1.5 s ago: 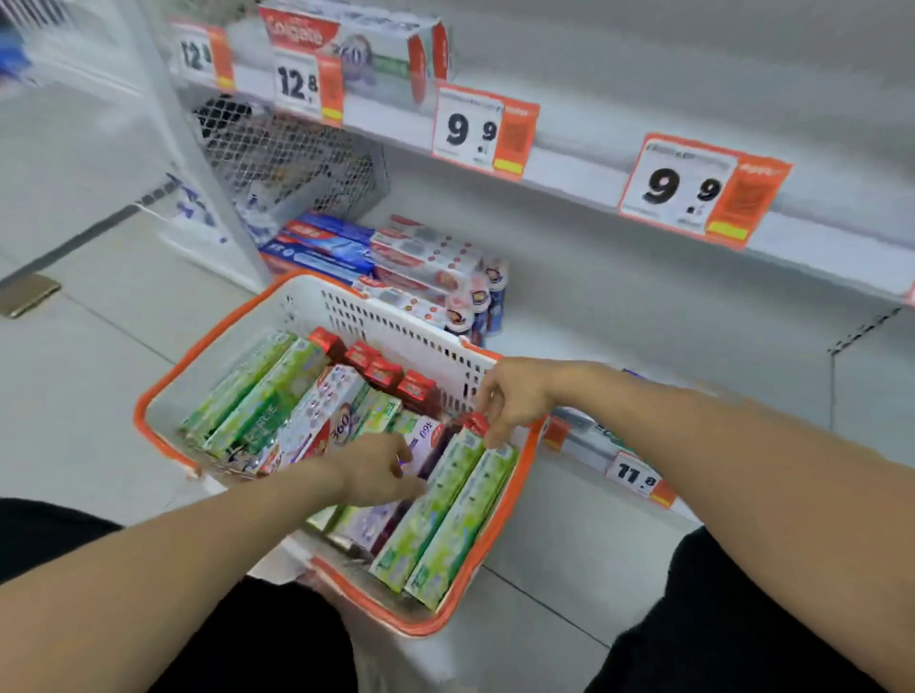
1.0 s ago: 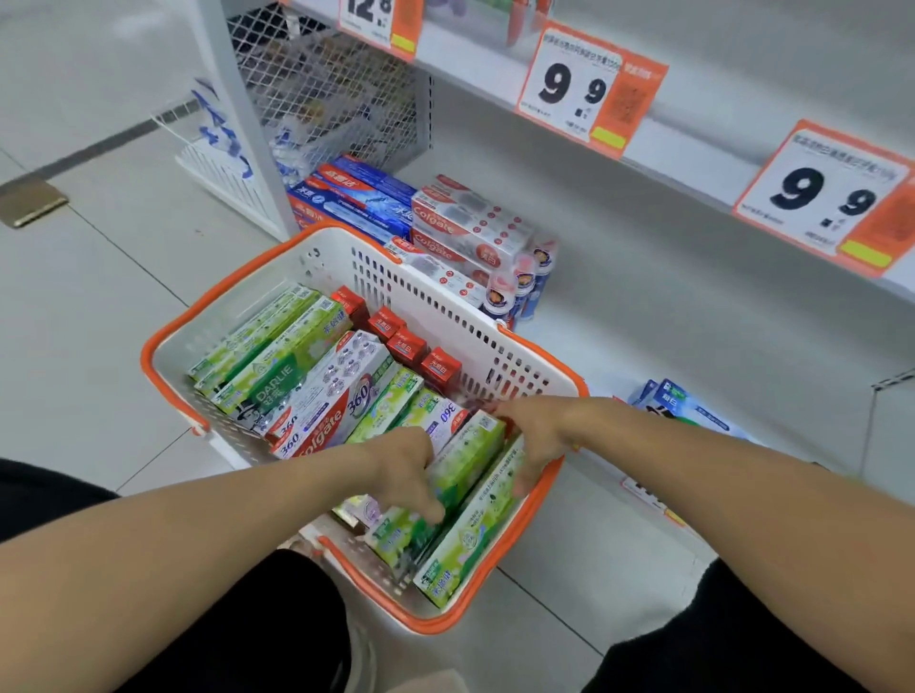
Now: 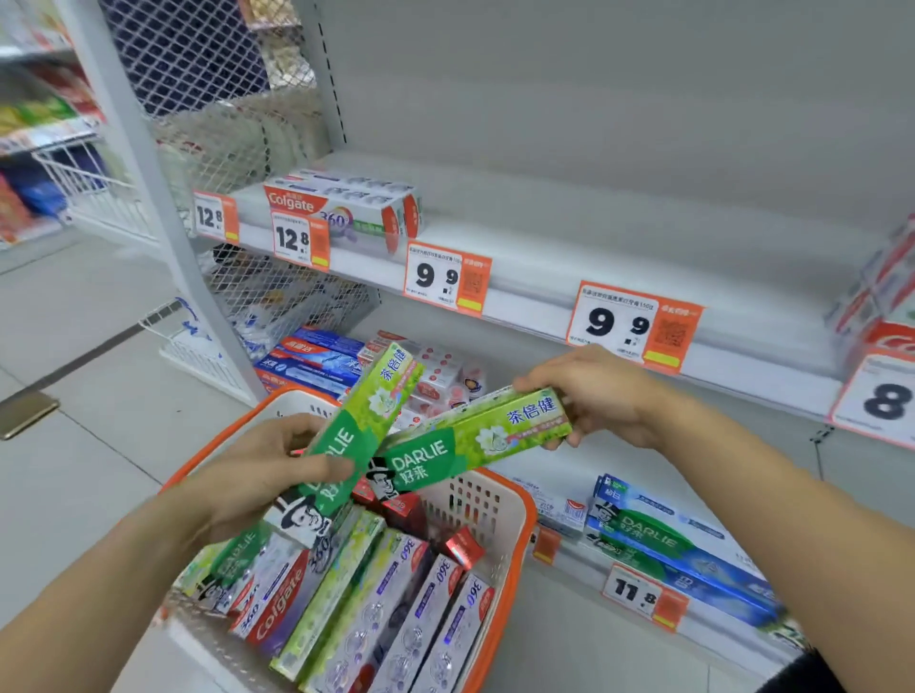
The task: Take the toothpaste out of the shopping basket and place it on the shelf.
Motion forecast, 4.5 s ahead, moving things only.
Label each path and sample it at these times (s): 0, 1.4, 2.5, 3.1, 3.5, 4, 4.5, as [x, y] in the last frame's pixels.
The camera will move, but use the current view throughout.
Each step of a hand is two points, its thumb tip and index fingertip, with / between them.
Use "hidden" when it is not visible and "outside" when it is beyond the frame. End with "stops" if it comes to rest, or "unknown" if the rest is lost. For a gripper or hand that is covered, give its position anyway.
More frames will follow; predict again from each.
green Darlie toothpaste box: [347, 446] [526, 335] [640, 281] [663, 281] [697, 288] [702, 301] [702, 301]
green Darlie toothpaste box: [472, 440] [606, 217] [623, 236] [703, 258] stops
left hand: [350, 481]/[350, 452] [494, 383]/[528, 328] [580, 254]/[538, 189] [582, 257]/[562, 214] [623, 273]/[602, 234] [604, 289]/[579, 229] [395, 519]/[386, 508]
right hand: [513, 388]/[516, 412] [565, 301]/[556, 204] [660, 243]/[641, 235] [629, 300]/[655, 244] [670, 316]/[693, 255] [669, 314]/[675, 261] [449, 508]/[442, 494]

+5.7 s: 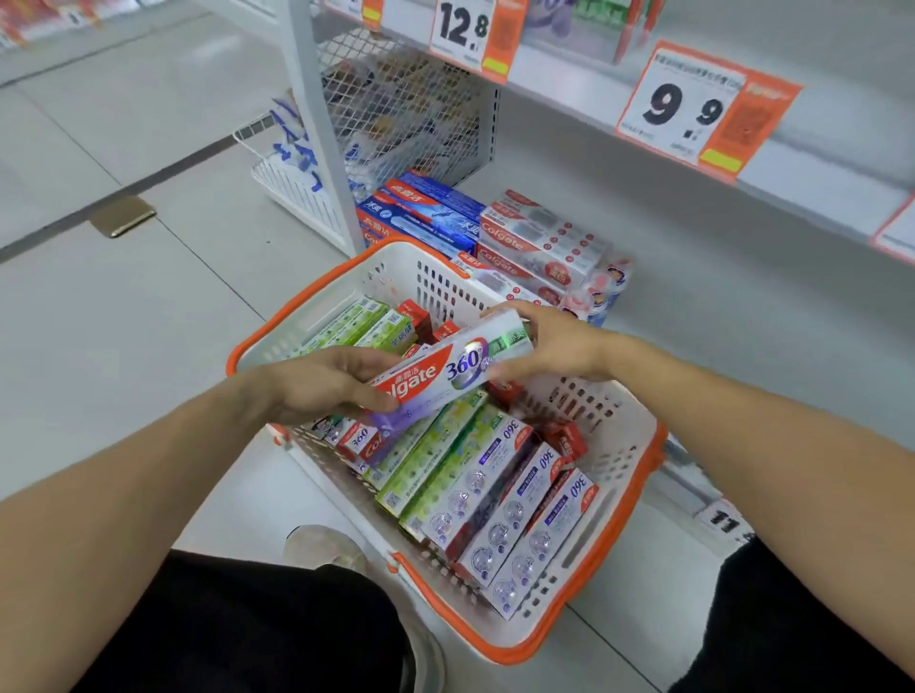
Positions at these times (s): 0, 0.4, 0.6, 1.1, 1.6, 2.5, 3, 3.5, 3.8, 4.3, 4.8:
Colgate 360 box with green label: [443, 374] [566, 379] [596, 382] [586, 273] [481, 127] outside outside stops
purple Colgate 360 toothpaste box: [479, 481] [479, 481] [481, 485] [478, 336] [379, 118] [429, 4] outside outside outside outside outside
left hand: [395, 411]/[420, 382] [498, 479]/[454, 449] [493, 514]/[461, 482] [482, 345]/[487, 344] [453, 112]/[448, 98] outside/[473, 4] outside outside outside outside outside
right hand: [489, 374]/[482, 322] [589, 362]/[610, 342] [618, 364]/[632, 355] [635, 285]/[622, 283] [516, 164]/[516, 145] outside [456, 18]/outside outside outside outside outside

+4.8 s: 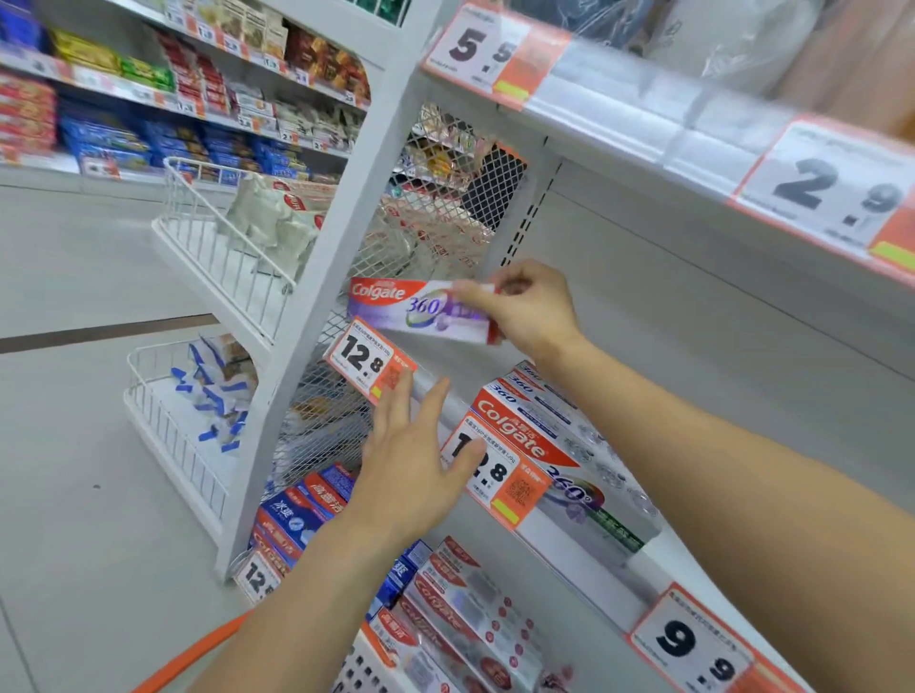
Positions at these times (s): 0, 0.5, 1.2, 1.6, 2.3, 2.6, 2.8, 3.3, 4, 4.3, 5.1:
purple Colgate 360 toothpaste box: [423, 309] [416, 346] [424, 355] stops
left hand: [483, 433]/[449, 367] [486, 430]/[435, 350] [512, 447]/[500, 368] [503, 453]/[501, 371] [496, 460]/[498, 373] [499, 463]/[500, 373] [498, 484]/[510, 393] outside outside outside outside
right hand: [449, 286]/[487, 286] [456, 388]/[452, 351] [531, 467]/[533, 385] [524, 471]/[538, 395] [547, 488]/[571, 401] [548, 491]/[570, 402] [543, 486]/[567, 403] outside outside outside outside

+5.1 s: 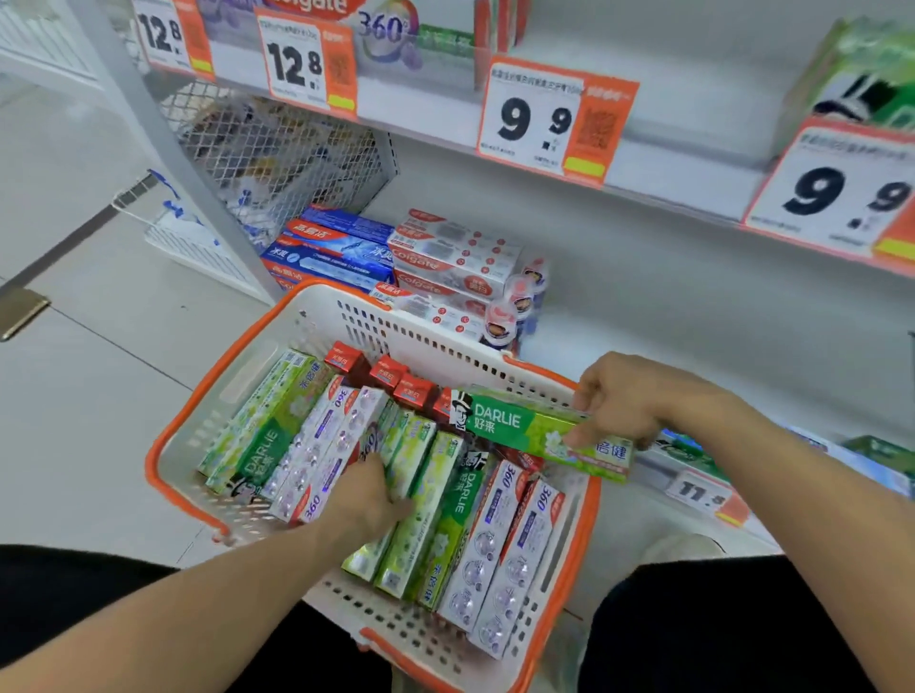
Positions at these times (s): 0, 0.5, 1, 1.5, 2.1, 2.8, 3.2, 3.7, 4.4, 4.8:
green Darlie toothpaste box: [540, 432] [490, 330] [518, 297] outside outside outside stops
green Darlie toothpaste box: [392, 493] [422, 359] [438, 337] [633, 181] [633, 128] [662, 50] outside outside outside outside
left hand: [413, 501]/[382, 485] [438, 354]/[446, 355] [506, 323]/[515, 299] [774, 126]/[737, 91] [726, 41]/[678, 100] outside/[769, 15] outside outside outside outside/[874, 36]
right hand: [564, 445]/[580, 416] [499, 392]/[512, 379] [510, 350]/[530, 330] [859, 149]/[758, 175] outside outside outside outside outside outside

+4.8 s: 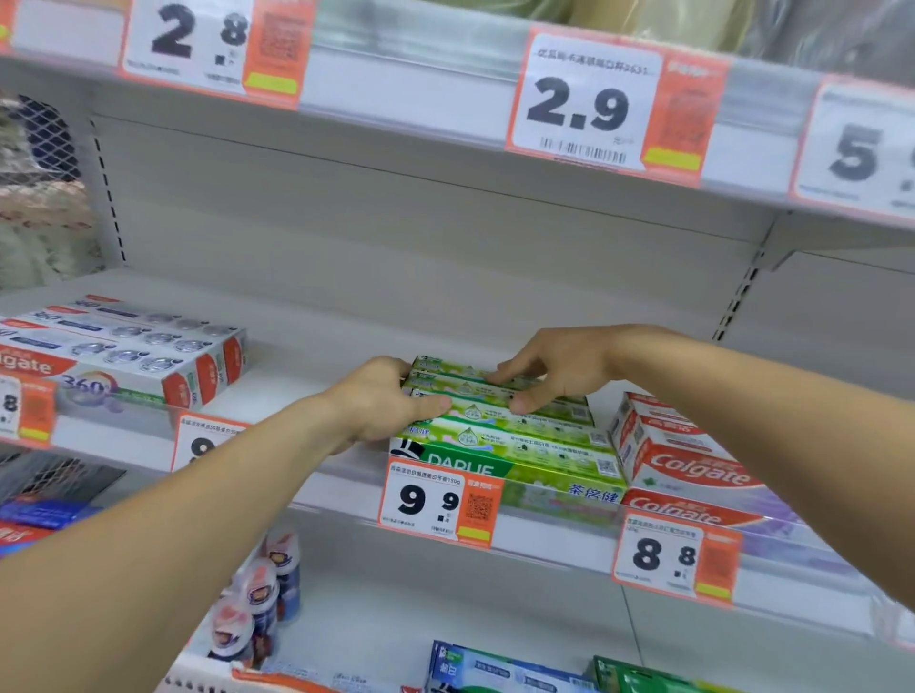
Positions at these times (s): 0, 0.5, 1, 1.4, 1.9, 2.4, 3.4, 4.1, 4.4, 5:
green Darlie toothpaste box: [493, 379] [490, 377] [493, 381] [424, 398] [424, 398] hidden hidden hidden hidden hidden
left hand: [452, 404]/[436, 398] [443, 395]/[440, 383] [439, 391]/[432, 376] [365, 390]/[373, 341] outside outside outside outside outside outside
right hand: [507, 409]/[486, 379] [510, 429]/[494, 383] [512, 472]/[501, 383] [412, 449]/[410, 404] outside outside outside outside outside outside

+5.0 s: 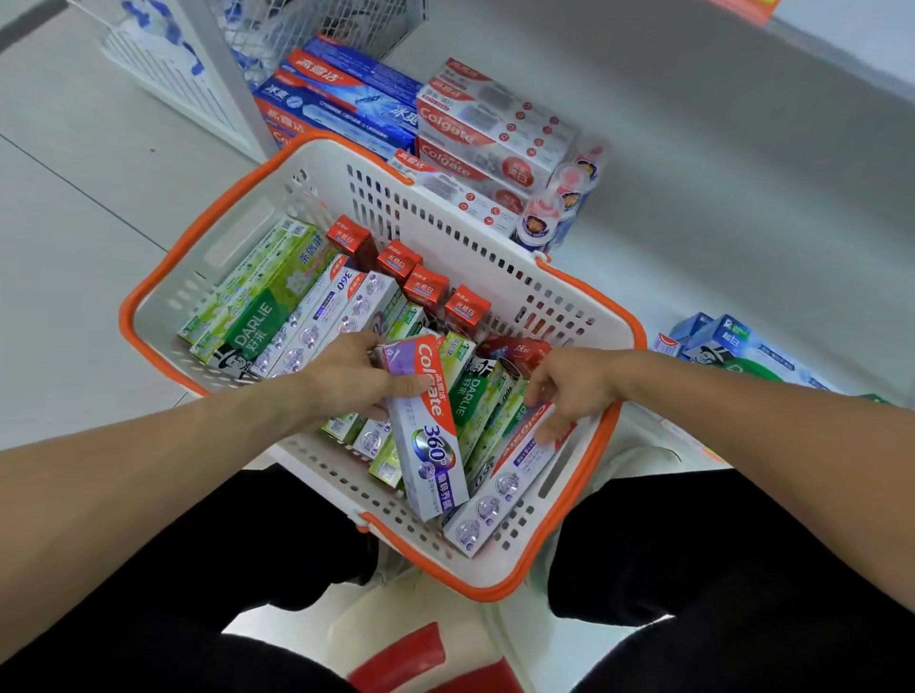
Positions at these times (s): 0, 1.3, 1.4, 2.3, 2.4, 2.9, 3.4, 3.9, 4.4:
purple Colgate 360 toothpaste box: [425, 426] [399, 314] [391, 267] outside outside outside outside outside outside
purple Colgate 360 toothpaste box: [503, 479] [481, 312] [483, 246] outside outside outside outside stops
left hand: [432, 384]/[404, 360] [448, 263]/[442, 237] [432, 198]/[426, 174] outside outside outside outside outside outside
right hand: [532, 442]/[523, 404] [480, 197]/[452, 222] [471, 177]/[451, 193] outside outside outside outside outside outside

